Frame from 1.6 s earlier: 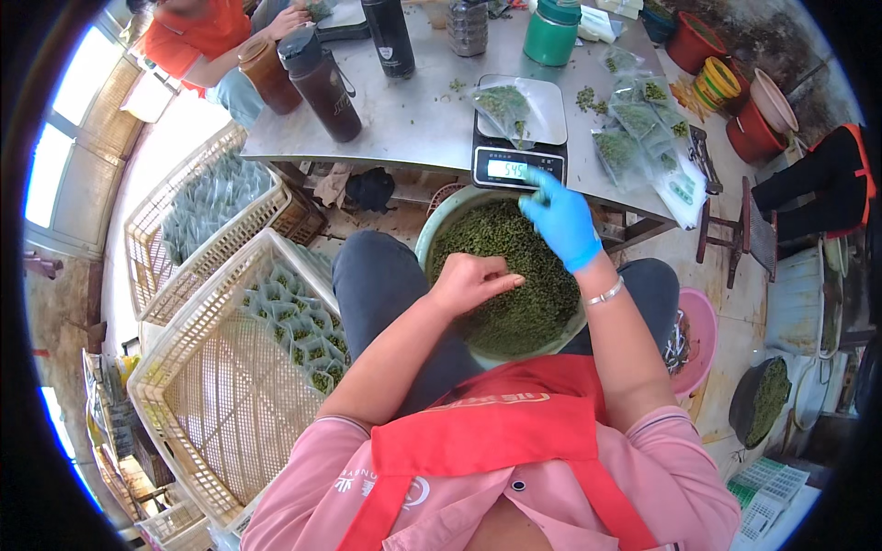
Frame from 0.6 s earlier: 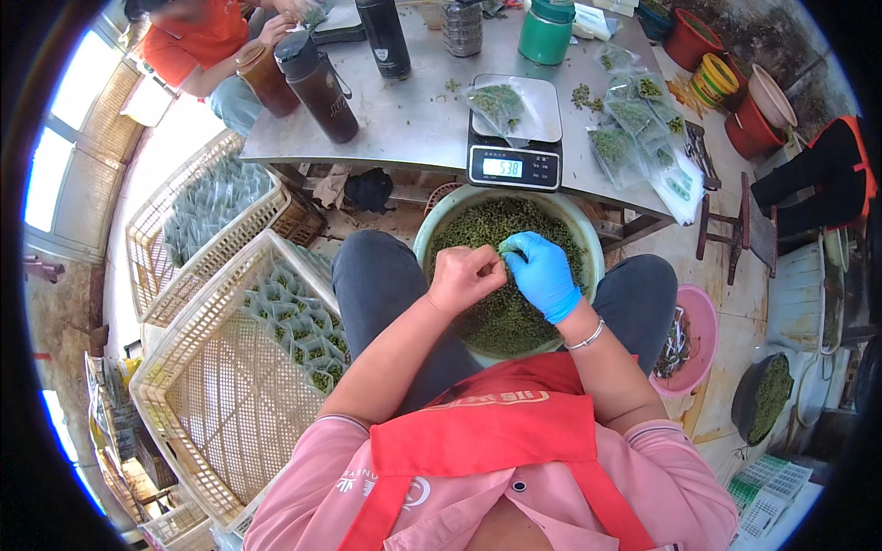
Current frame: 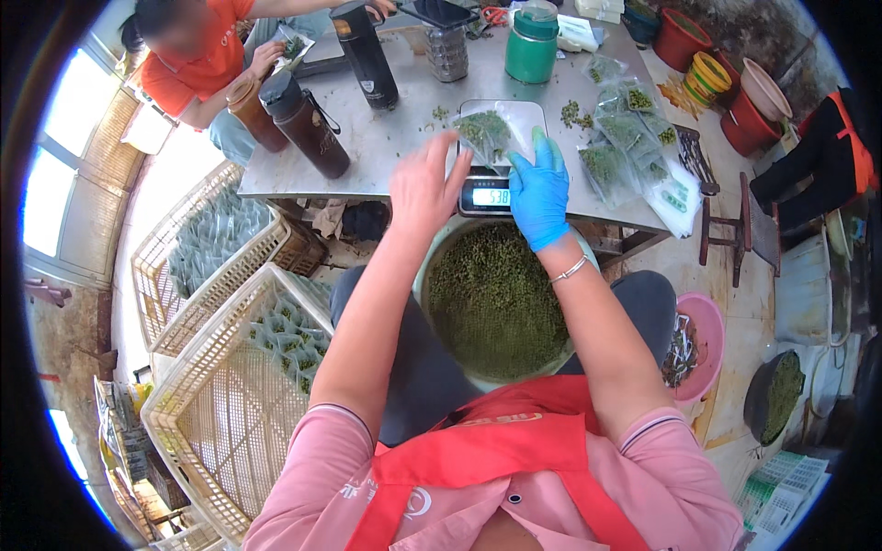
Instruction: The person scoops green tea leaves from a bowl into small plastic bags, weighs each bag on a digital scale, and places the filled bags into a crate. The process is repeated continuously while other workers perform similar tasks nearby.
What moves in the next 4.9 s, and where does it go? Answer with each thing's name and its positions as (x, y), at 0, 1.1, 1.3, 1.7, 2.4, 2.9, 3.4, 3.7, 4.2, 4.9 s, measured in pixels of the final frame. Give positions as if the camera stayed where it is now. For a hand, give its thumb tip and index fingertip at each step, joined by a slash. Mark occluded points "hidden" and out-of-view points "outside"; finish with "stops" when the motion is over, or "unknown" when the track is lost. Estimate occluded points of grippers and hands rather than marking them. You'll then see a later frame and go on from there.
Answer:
small clear bag of green leaves: (487, 135) (504, 147) (490, 138) (483, 139) (483, 139) (483, 139) (483, 139) (483, 139) (480, 132) (444, 182)
green sprig: hidden (511, 185) (531, 194) (503, 258) (499, 272) (504, 287) (512, 189) hidden hidden hidden
left hand: (472, 158)/(455, 146) (505, 130)/(499, 110) (485, 122)/(480, 106) (492, 266)/(496, 252) (488, 276)/(485, 265) (494, 283)/(490, 277) (500, 295)/(499, 292) (445, 217)/(442, 205) (435, 204)/(432, 195) (442, 217)/(426, 184)
right hand: (515, 173)/(513, 158) (517, 194)/(521, 185) (536, 206)/(538, 199) (513, 256)/(508, 249) (508, 268)/(501, 260) (507, 286)/(503, 282) (519, 194)/(511, 184) (537, 225)/(531, 209) (493, 164)/(491, 148) (450, 216)/(437, 204)

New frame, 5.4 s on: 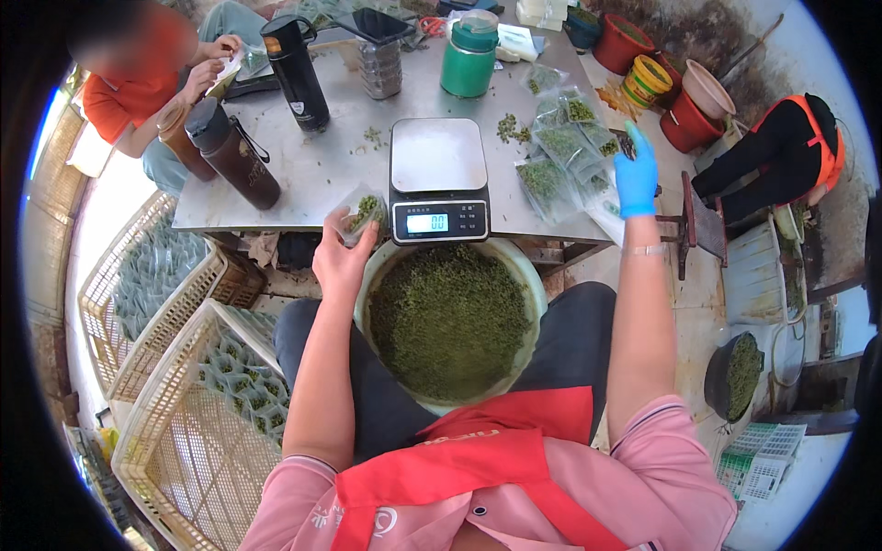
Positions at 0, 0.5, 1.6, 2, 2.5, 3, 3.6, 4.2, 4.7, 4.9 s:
small clear bag of green leaves: (604, 149) (518, 121) (436, 158) stops
left hand: (371, 226)/(344, 212) (344, 233)/(339, 225) (202, 384)/(185, 379) (425, 330)/(419, 294) (432, 324)/(429, 310) (435, 310)/(432, 297) (433, 309)/(432, 299) (438, 315)/(437, 308) (437, 315)/(433, 284) (437, 317)/(437, 295)
right hand: (624, 149)/(630, 123) (543, 128)/(536, 105) (454, 296)/(453, 271) (451, 309)/(448, 302) (455, 202)/(444, 169) (459, 241)/(459, 226) (474, 210)/(475, 208) (465, 268)/(464, 256) (454, 283)/(456, 274) (450, 309)/(452, 300)

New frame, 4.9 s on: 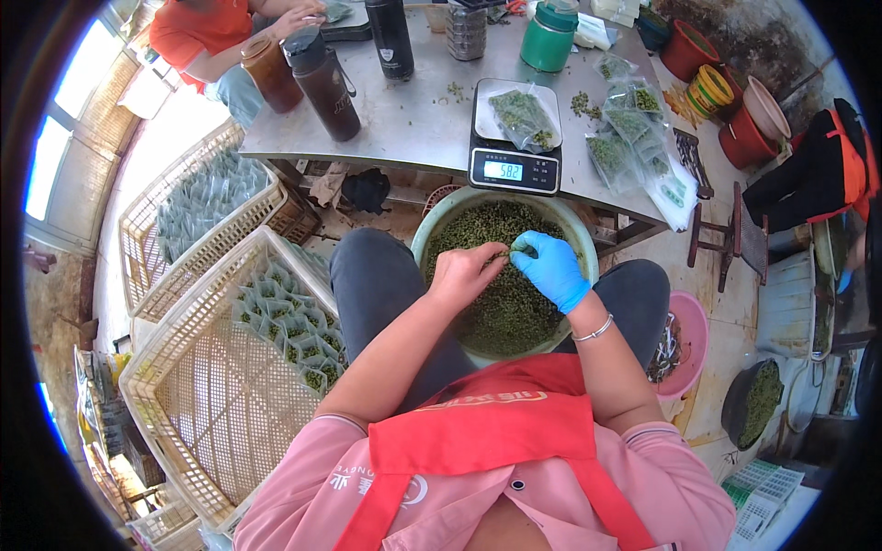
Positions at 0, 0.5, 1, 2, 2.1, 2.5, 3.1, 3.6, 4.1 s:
small clear bag of green leaves: (521, 118) (521, 118) (520, 118) (529, 121) (521, 120) (521, 120) (521, 120) (521, 108) (461, 162)
green sprig: hidden hidden hidden (537, 189) (535, 201) (504, 240) hidden hidden hidden
left hand: (499, 264)/(503, 243) (506, 277)/(511, 255) (511, 222)/(513, 193) (538, 109)/(532, 84) (521, 125)/(524, 105) (495, 252)/(498, 242) (512, 282)/(509, 276) (464, 184)/(452, 172) (452, 179)/(442, 150)
right hand: (513, 259)/(516, 251) (537, 150)/(548, 131) (540, 160)/(544, 144) (545, 203)/(540, 198) (544, 214)/(538, 208) (520, 246)/(516, 239) (532, 248)/(530, 235) (524, 135)/(525, 124) (464, 186)/(460, 181)

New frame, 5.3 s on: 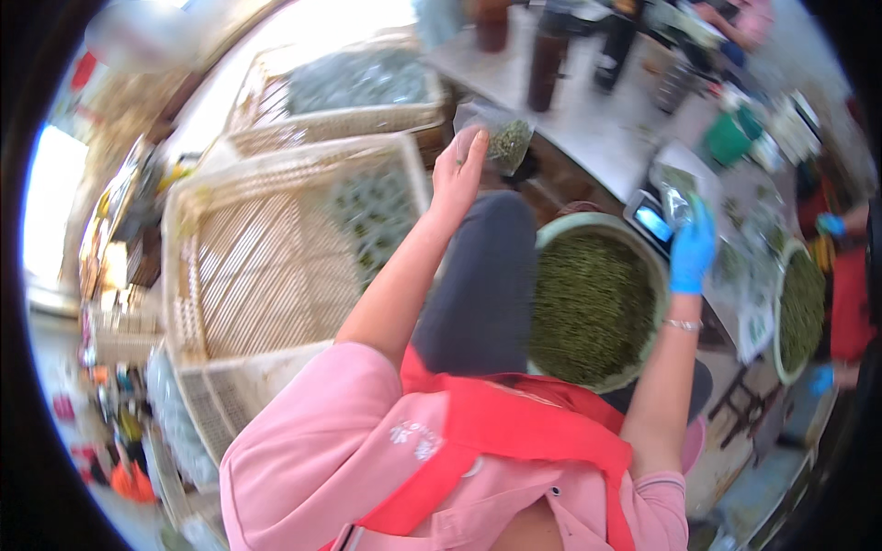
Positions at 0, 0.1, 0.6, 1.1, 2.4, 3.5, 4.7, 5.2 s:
small clear bag of green leaves: (499, 139) (410, 133) (318, 185) hidden hidden hidden hidden hidden
small clear bag of green leaves: (675, 193) (684, 196) (679, 193) (679, 193) (679, 193) (679, 193) (613, 194) (614, 196)
left hand: (480, 137)/(479, 132) (395, 139)/(392, 132) (325, 185)/(313, 190) (407, 155)/(401, 139) (613, 299)/(628, 274) (616, 244)/(616, 235) (600, 210)/(606, 174) (596, 205)/(602, 175)
right hand: (691, 217)/(695, 198) (701, 236)/(710, 216) (644, 288)/(645, 268) (595, 299)/(606, 286) (626, 292)/(633, 280) (661, 269)/(666, 255) (614, 216)/(610, 207) (617, 228)/(613, 211)

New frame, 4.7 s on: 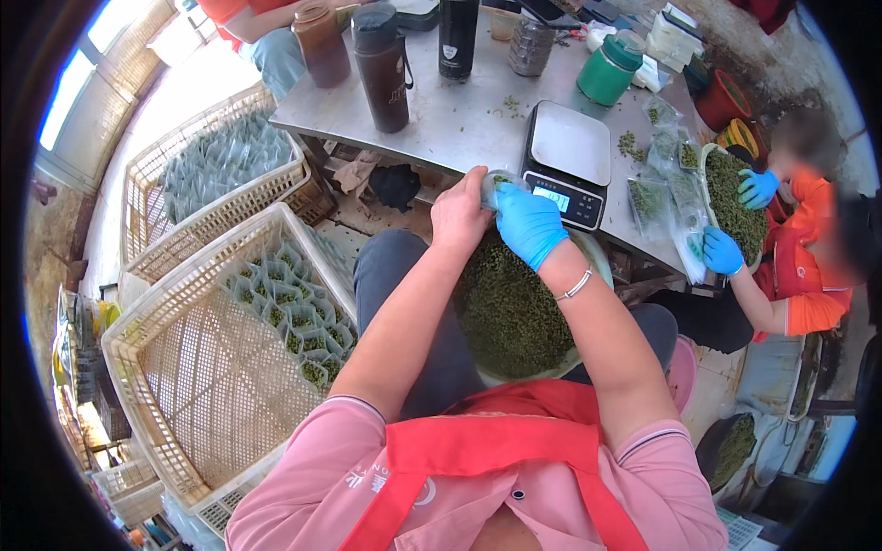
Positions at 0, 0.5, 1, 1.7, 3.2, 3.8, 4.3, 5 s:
small clear bag of green leaves: (498, 187) (495, 191) (470, 174) (216, 314) hidden hidden hidden hidden
small clear bag of green leaves: hidden hidden (719, 192) (571, 156) stops
green sprig: hidden hidden hidden hidden (541, 282) (561, 276) (593, 228) (532, 284)
left hand: (490, 207)/(483, 169) (484, 204)/(480, 172) (475, 187)/(442, 164) (222, 310)/(218, 309) (516, 295)/(512, 291) (513, 299)/(507, 291) (510, 298)/(510, 290) (518, 280)/(520, 282)
right hand: (505, 209)/(499, 201) (512, 222)/(502, 207) (693, 193)/(688, 182) (606, 229)/(602, 212) (559, 281)/(556, 272) (574, 277)/(571, 268) (586, 238)/(586, 221) (543, 295)/(539, 290)

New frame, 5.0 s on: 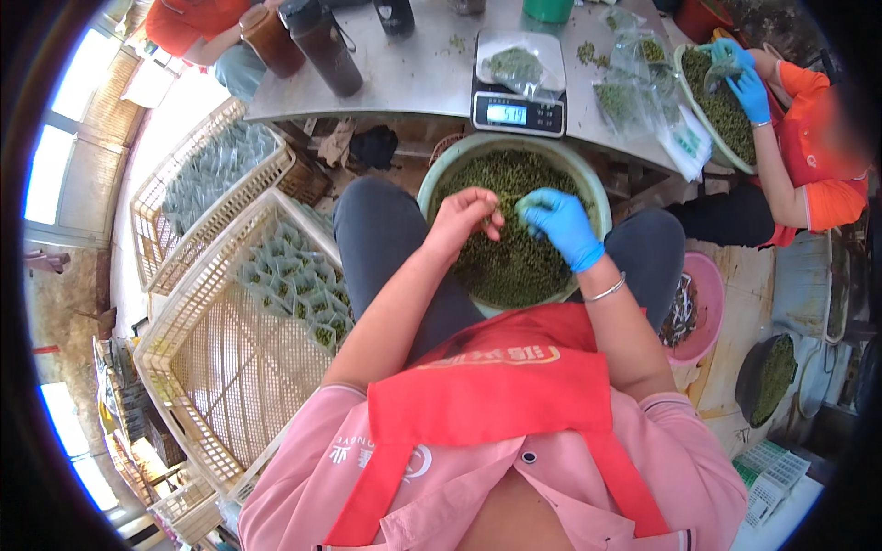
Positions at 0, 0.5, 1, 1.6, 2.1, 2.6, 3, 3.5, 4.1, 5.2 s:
small clear bag of green leaves: (518, 70) (518, 70) (518, 70) (518, 70) (518, 70) (504, 63) (460, 103) (456, 107) (399, 129) hidden
small clear bag of green leaves: hidden hidden hidden hidden hidden hidden hidden (617, 96) (585, 62) (521, 62)
green sprig: (509, 204) (513, 201) (517, 207) (552, 156) hidden hidden hidden hidden hidden hidden
left hand: (492, 202)/(496, 204) (497, 206)/(500, 208) (499, 212)/(503, 197) (489, 207)/(486, 187) (509, 218)/(514, 204) (457, 131)/(444, 111) (456, 134)/(443, 108) (455, 132)/(438, 108) (396, 130)/(396, 125) (298, 283)/(279, 273)
right hand: (523, 213)/(519, 209) (529, 209)/(525, 186) (531, 209)/(530, 200) (562, 164)/(558, 161) (567, 147)/(562, 128) (523, 101)/(512, 86) (467, 131)/(464, 128) (481, 139)/(467, 118) (598, 69)/(589, 52) (508, 234)/(508, 214)

